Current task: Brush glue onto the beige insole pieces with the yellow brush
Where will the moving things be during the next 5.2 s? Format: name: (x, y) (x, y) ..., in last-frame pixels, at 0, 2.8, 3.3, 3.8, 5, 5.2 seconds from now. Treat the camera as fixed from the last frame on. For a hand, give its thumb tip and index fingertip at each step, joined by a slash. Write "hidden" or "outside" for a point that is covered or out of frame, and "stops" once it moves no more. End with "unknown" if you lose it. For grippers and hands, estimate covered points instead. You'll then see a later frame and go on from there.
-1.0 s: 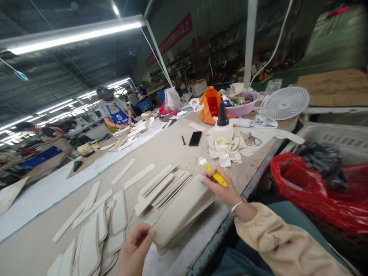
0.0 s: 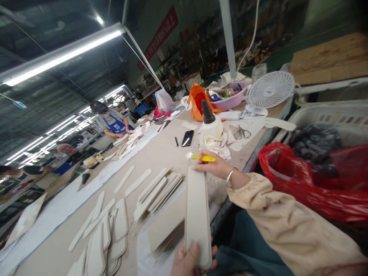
yellow glue brush: (202, 158) hidden hidden (197, 171) (209, 134) (209, 135)
two-layer beige insole piece: (197, 215) outside (85, 263) (89, 253) stops
left hand: (198, 240)/(202, 237) outside (72, 255)/(73, 251) (156, 251)/(143, 224) (159, 244)/(148, 226) (160, 245)/(149, 226)

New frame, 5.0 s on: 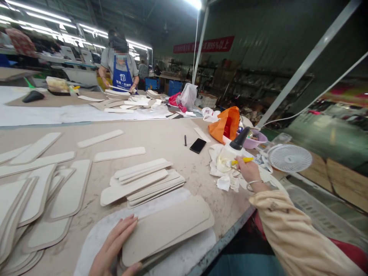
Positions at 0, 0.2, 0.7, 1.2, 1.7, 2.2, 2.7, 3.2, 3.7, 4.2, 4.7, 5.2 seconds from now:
yellow glue brush: (241, 160) (236, 161) (244, 166) (227, 217) (165, 237) (221, 207) (169, 240) (207, 220) (229, 213) (230, 207) (230, 202) (250, 206)
left hand: (135, 258)/(135, 225) (134, 259)/(135, 226) (135, 257)/(132, 225) (142, 268)/(129, 222) (142, 264)/(126, 220) (139, 258)/(128, 219) (142, 267)/(127, 219) (141, 261)/(130, 218) (140, 258)/(131, 220) (138, 256)/(131, 220) (137, 254)/(131, 220) (137, 264)/(129, 223)
right hand: (237, 157)/(237, 168) (232, 158)/(234, 168) (241, 163)/(240, 170) (217, 215)/(210, 215) (163, 234)/(159, 238) (217, 203)/(214, 207) (170, 232)/(165, 238) (204, 213)/(200, 220) (222, 209)/(218, 213) (226, 201)/(223, 211) (227, 197)/(222, 208) (247, 199)/(240, 201)

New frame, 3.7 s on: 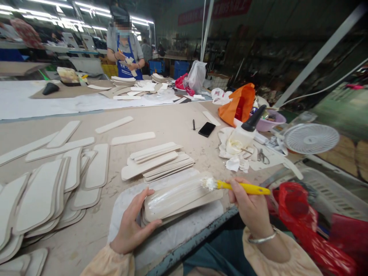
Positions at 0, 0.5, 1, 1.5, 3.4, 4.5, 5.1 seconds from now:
yellow glue brush: (237, 186) (238, 182) (239, 178) (258, 182) (260, 181) (245, 180) (234, 172)
off-white insole strip: hidden hidden hidden hidden (145, 135) (171, 166) (186, 188)
left hand: (158, 218)/(148, 190) (157, 217)/(148, 191) (156, 216)/(148, 190) (156, 223)/(147, 193) (137, 137)/(135, 140) (147, 174)/(140, 173) (160, 198)/(156, 200)
right hand: (231, 182)/(226, 187) (235, 177)/(232, 186) (236, 173)/(230, 183) (257, 175)/(249, 178) (251, 173)/(248, 170) (238, 181)/(238, 174) (223, 177)/(231, 172)

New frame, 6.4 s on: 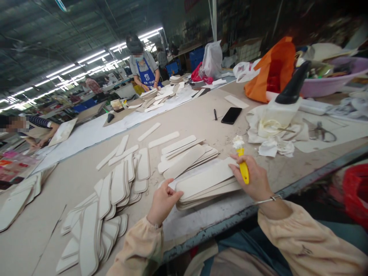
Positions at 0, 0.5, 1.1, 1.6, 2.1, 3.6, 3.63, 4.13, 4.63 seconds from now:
yellow glue brush: (242, 161) (241, 162) (255, 160) (268, 160) (305, 166) (325, 163) (325, 161) (317, 162) (309, 169)
beige insole base piece: (207, 182) (207, 182) (203, 179) (208, 166) (230, 168) (280, 210) (281, 209) (275, 208) (272, 214)
off-white insole strip: (206, 177) (203, 180) (201, 176) (205, 163) (224, 165) (276, 209) (277, 208) (273, 207) (271, 214)
left hand: (181, 191)/(174, 180) (182, 191)/(177, 186) (177, 180)/(171, 178) (179, 155)/(175, 151) (196, 162)/(194, 156) (269, 236)/(258, 228) (270, 237)/(260, 230) (272, 242)/(265, 235) (264, 222)/(265, 219)
right hand: (232, 166)/(237, 164) (232, 168)/(235, 165) (240, 166)/(250, 162) (260, 161)/(262, 163) (288, 161)/(296, 167) (302, 161)/(316, 164) (302, 161)/(317, 164) (295, 162)/(311, 163) (283, 172)/(303, 168)

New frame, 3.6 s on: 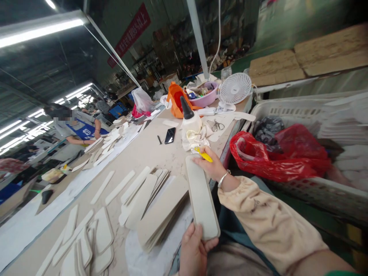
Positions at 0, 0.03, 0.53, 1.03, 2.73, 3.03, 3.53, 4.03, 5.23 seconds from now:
yellow glue brush: (204, 154) (203, 153) (202, 155) (196, 163) (191, 169) (188, 174) (154, 212) (167, 192) (170, 196)
beige insole base piece: (202, 198) (201, 197) (201, 197) (200, 204) (94, 235) (99, 233) stops
off-white insole strip: (202, 198) (201, 196) (201, 197) (201, 204) (94, 234) (99, 232) stops
left hand: (203, 223)/(203, 220) (202, 223)/(204, 221) (207, 225)/(209, 222) (200, 213)/(205, 208) (102, 224)/(97, 225) (135, 238)/(128, 222) (153, 241)/(136, 223) stops
right hand: (193, 159)/(202, 156) (193, 159)/(202, 156) (193, 161)/(201, 156) (186, 173)/(195, 164) (184, 170)/(188, 168) (184, 176)/(184, 174) (151, 209)/(153, 214) (160, 190)/(166, 192) (165, 194)/(170, 196)

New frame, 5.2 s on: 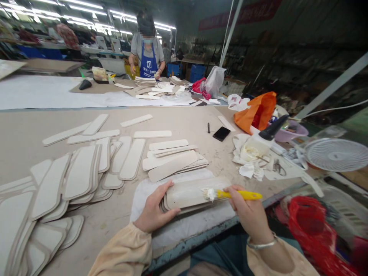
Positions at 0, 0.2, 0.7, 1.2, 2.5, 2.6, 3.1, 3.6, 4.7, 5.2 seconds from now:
yellow glue brush: (233, 195) (236, 195) (237, 196) (216, 203) (185, 217) (180, 219) (255, 191) (277, 189) (256, 188) (242, 184)
off-white insole strip: (173, 166) (173, 166) (173, 166) (173, 166) (173, 166) (173, 166) (173, 166) (177, 162) (206, 192) (199, 189)
left hand: (176, 207)/(171, 182) (177, 208)/(172, 181) (176, 209)/(172, 182) (176, 206)/(172, 181) (175, 207)/(168, 180) (175, 207)/(169, 180) (174, 210)/(171, 184) (168, 170)/(167, 163) (199, 184)/(196, 184) (162, 190)/(161, 187)
right hand: (231, 189)/(227, 193) (234, 189)/(227, 192) (234, 190)/(230, 196) (212, 203)/(210, 205) (183, 217)/(179, 215) (177, 223)/(171, 220) (252, 185)/(244, 187) (278, 185)/(266, 183) (243, 187)/(251, 190) (231, 184)/(239, 186)

